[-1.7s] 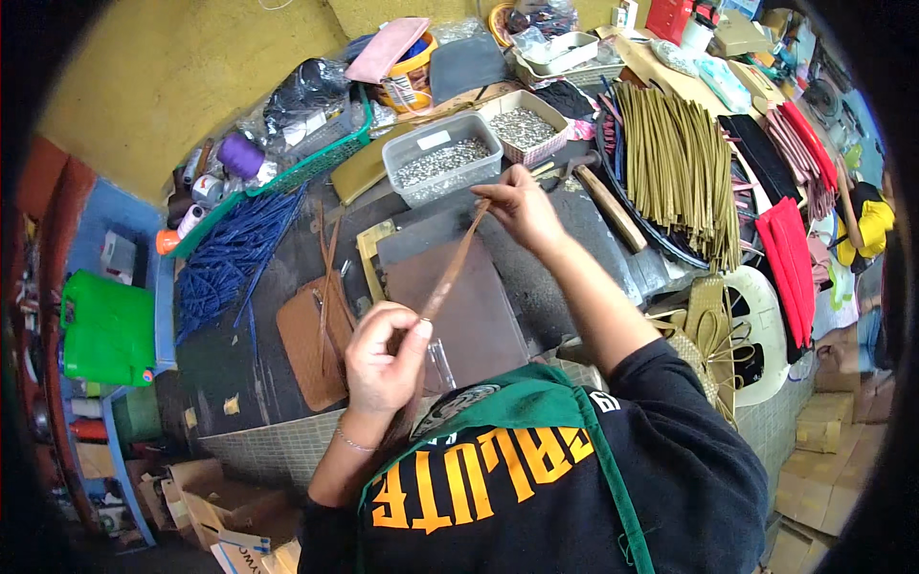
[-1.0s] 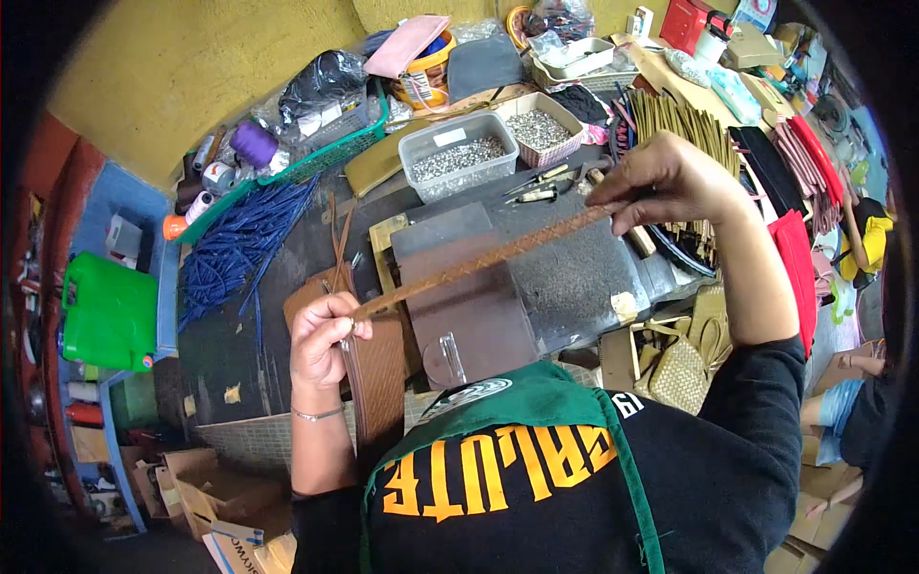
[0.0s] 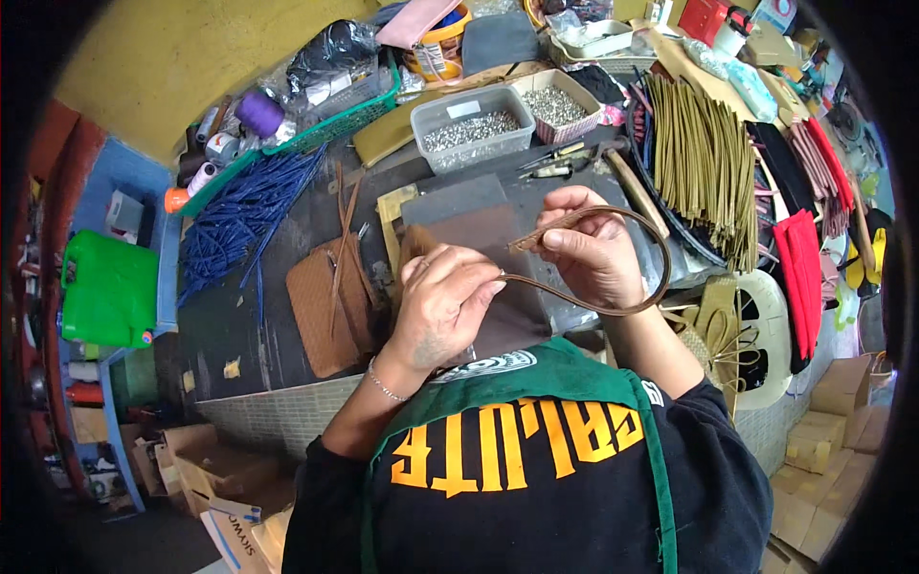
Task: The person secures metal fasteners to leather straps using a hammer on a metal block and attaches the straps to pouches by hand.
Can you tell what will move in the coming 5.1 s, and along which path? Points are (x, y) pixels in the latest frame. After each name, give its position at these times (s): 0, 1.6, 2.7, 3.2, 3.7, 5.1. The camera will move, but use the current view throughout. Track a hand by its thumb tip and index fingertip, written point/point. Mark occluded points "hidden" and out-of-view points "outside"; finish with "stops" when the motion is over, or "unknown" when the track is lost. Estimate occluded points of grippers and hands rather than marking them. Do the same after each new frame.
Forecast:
brown leather strap: (661, 265) (633, 236) (587, 175) (587, 187) (617, 212) (617, 319)
brown woven leather pouch: (412, 258) (400, 287) (391, 403) (388, 413) (387, 417) (375, 448)
left hand: (492, 282)/(488, 274) (491, 278)/(481, 268) (466, 277)/(478, 284) (467, 287)/(475, 288) (464, 292)/(469, 288) (469, 322)/(467, 302)
right hand: (555, 234)/(555, 205) (499, 280)/(496, 261) (485, 271)/(477, 269) (488, 289)/(485, 274) (485, 283)/(484, 266) (497, 325)/(492, 300)

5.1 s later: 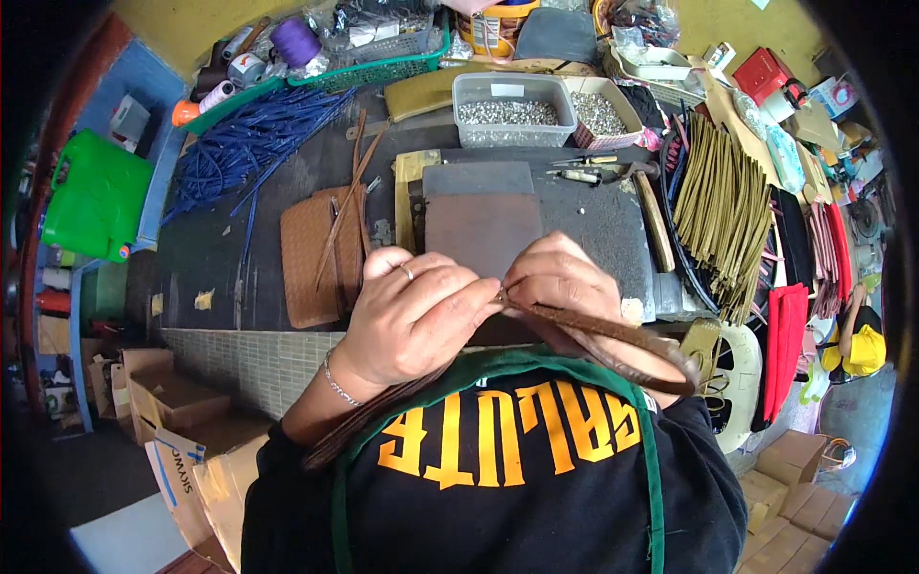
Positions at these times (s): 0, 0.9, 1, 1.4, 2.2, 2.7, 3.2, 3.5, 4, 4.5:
brown leather strap: (632, 342) (589, 246) (595, 245) (605, 259) (637, 350) (629, 360) (619, 381) (618, 371) (614, 392) (659, 270)
brown woven leather pouch: (359, 423) (340, 429) (340, 426) (342, 430) (349, 427) (345, 426) (346, 426) (343, 426) (344, 434) (352, 422)
left hand: (482, 309)/(488, 289) (460, 311)/(463, 291) (464, 313)/(467, 290) (471, 317)/(474, 292) (493, 345)/(509, 327) (494, 347)/(515, 332) (496, 349)/(506, 333) (493, 350)/(506, 333) (500, 358)/(512, 339) (497, 333)/(486, 262)
right hand: (511, 319)/(514, 293) (521, 139)/(526, 137) (525, 140)/(526, 139) (518, 114)/(520, 116) (531, 321)/(524, 313) (528, 326)/(518, 318) (528, 338)/(519, 331) (525, 328)/(519, 320) (537, 350)/(527, 337) (501, 310)/(503, 291)

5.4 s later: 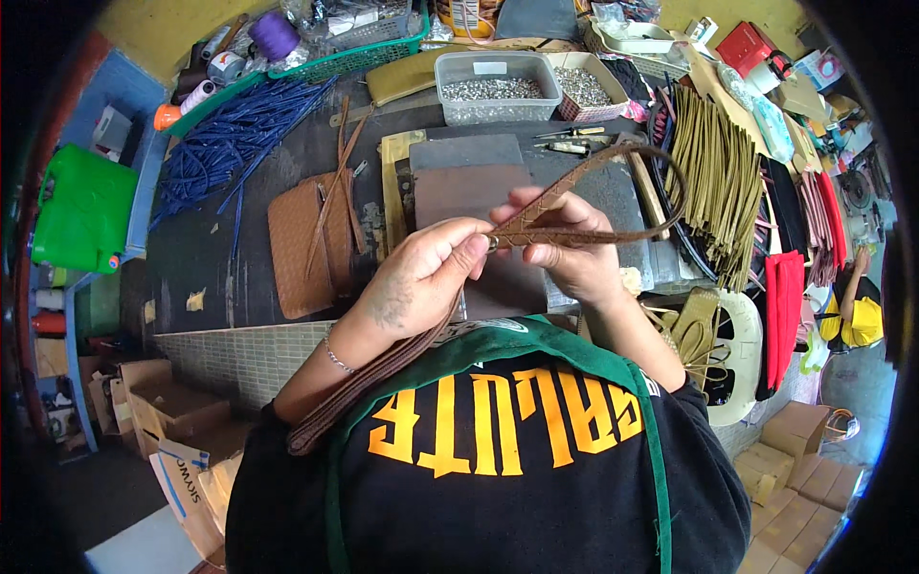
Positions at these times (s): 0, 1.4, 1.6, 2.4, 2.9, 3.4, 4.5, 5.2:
brown leather strap: (646, 201) (291, 141) (290, 149) stops
brown woven leather pouch: (366, 380) (240, 250) stops
brown woven leather pouch: (307, 247) (307, 247) (307, 247) (299, 269) (306, 371) (374, 366) (442, 344) hidden
brown leather strap: (329, 191) (329, 191) (329, 191) (329, 191) (354, 174) (510, 86) (592, 126) (606, 173)
left hand: (485, 244)/(492, 242) (307, 183)/(295, 163) (322, 198)/(321, 175) (303, 191)/(305, 189) (256, 294)/(271, 288) (426, 253)/(432, 254) (489, 254)/(491, 256) (417, 262)/(435, 237)
right hand: (524, 254)/(515, 191) (552, 259)/(553, 233) (528, 258)/(528, 233) (491, 286)/(485, 261) (336, 213)/(359, 198) (487, 127)/(487, 144) (598, 110)/(581, 120) (666, 122)/(654, 83)

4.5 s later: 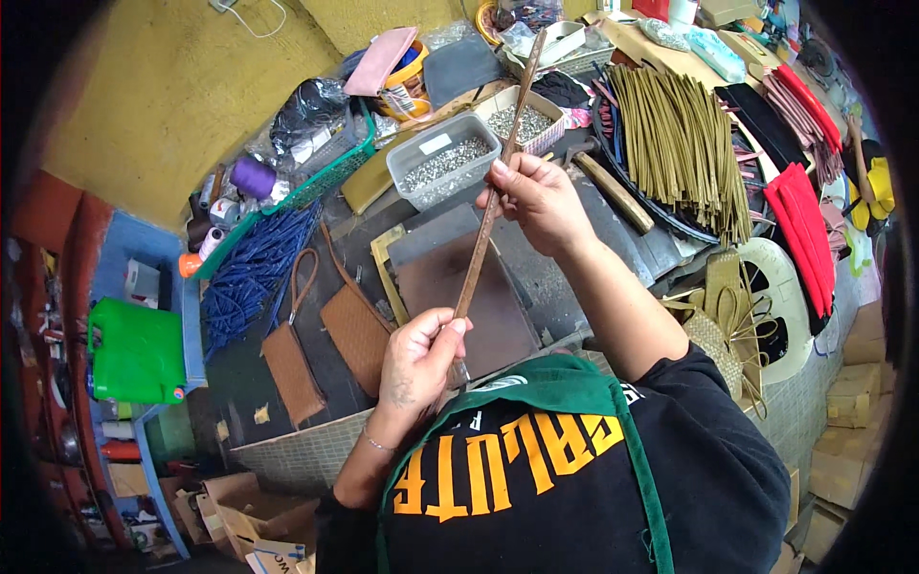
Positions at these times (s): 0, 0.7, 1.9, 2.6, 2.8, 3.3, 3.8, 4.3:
brown leather strap: (500, 179) (517, 223) (506, 218) (514, 234) (470, 206) (491, 196) (495, 188) (493, 184)
left hand: (460, 324)/(466, 324) (405, 349)/(406, 329) (423, 324)/(431, 308) (448, 323)/(445, 312) (429, 314)/(440, 310) (445, 320)/(436, 296) (437, 316)/(445, 309) (446, 320)/(447, 314)
right hand: (502, 161)/(494, 176) (563, 136)/(527, 112) (557, 147)/(541, 146) (549, 143)/(536, 143) (530, 125)/(507, 132) (533, 112)/(509, 112) (541, 108)/(511, 104) (517, 112)/(499, 117)

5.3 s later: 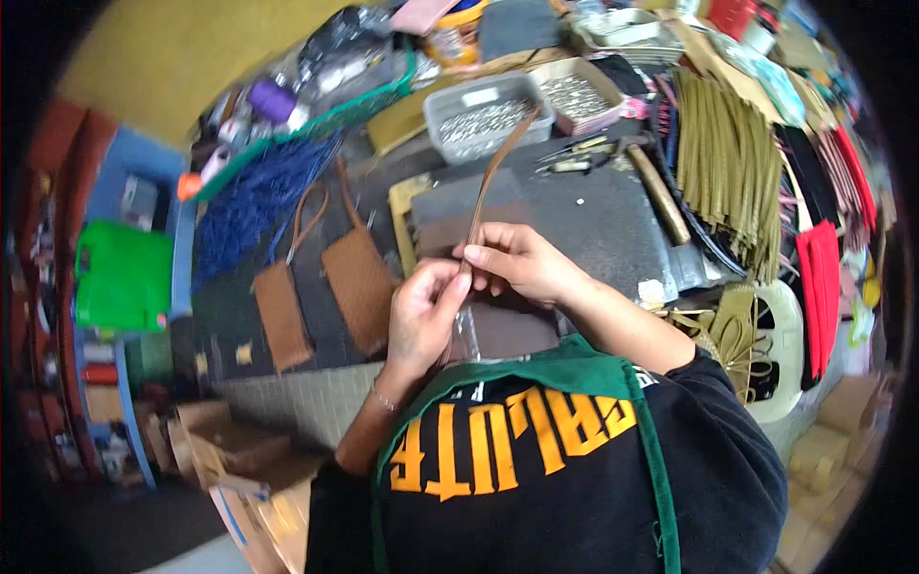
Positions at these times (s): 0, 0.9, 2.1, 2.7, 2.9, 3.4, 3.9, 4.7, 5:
brown woven leather pouch: (448, 352) (429, 368) hidden hidden hidden hidden hidden (417, 393) (396, 402)
brown leather strap: (485, 187) (487, 179) (431, 213) (431, 218) (432, 220) (436, 217) (451, 216) (456, 267) (493, 221)
left hand: (459, 278)/(462, 276) (454, 295)/(443, 274) (451, 292)/(455, 296) (442, 286)/(438, 288) (447, 292)/(440, 290) (446, 292)/(441, 287) (459, 299)/(451, 296) (438, 330)/(441, 332) (412, 346)/(417, 355)
right hand: (475, 233)/(471, 245) (462, 271)/(460, 248) (584, 114)/(592, 110) (463, 262)/(454, 257) (463, 281)/(456, 277) (461, 287)/(457, 283) (470, 284)/(473, 275) (466, 243)/(437, 211) (579, 126)/(567, 111)

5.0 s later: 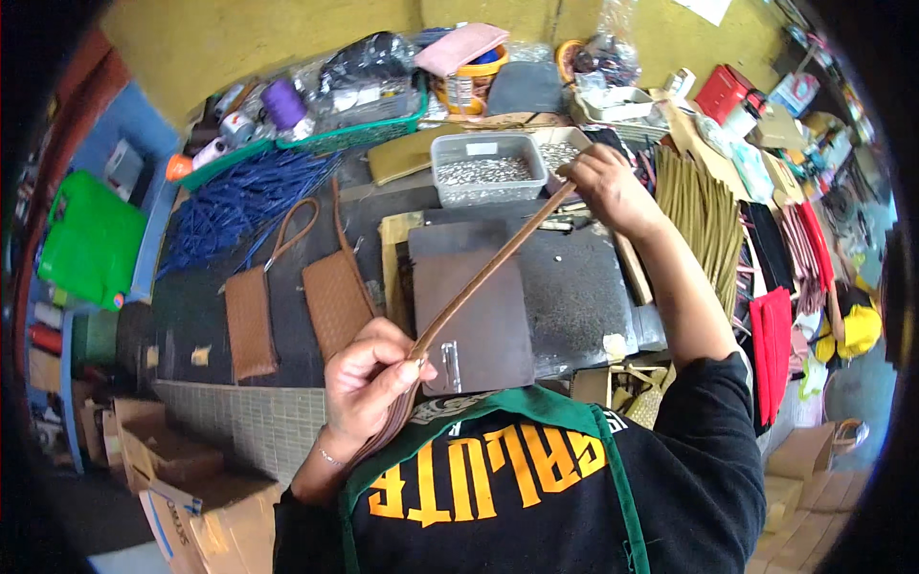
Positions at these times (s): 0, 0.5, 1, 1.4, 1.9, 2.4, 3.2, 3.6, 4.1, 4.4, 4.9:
brown leather strap: (495, 261) (611, 307) (587, 322) (589, 343) (598, 338) (577, 319) (574, 317) (610, 348) (622, 373) (621, 384) (625, 371)
left hand: (414, 364)/(415, 374) (441, 365)/(438, 357) (437, 363)/(435, 355) (432, 370)/(434, 361) (437, 358)/(435, 342) (434, 377)/(434, 365) (435, 381)/(437, 365) (456, 384)/(459, 372) (461, 392)/(463, 377) (455, 397)/(463, 379) (458, 383)/(460, 374)
right hand: (574, 190)/(566, 175) (566, 194)/(557, 174) (460, 337)/(461, 316) (463, 350)/(462, 335) (467, 353)/(466, 337) (501, 163)/(503, 159) (484, 161)/(484, 163) (470, 352)/(466, 351) (481, 369)/(469, 366) (485, 377)/(472, 372) (486, 392)/(468, 373)

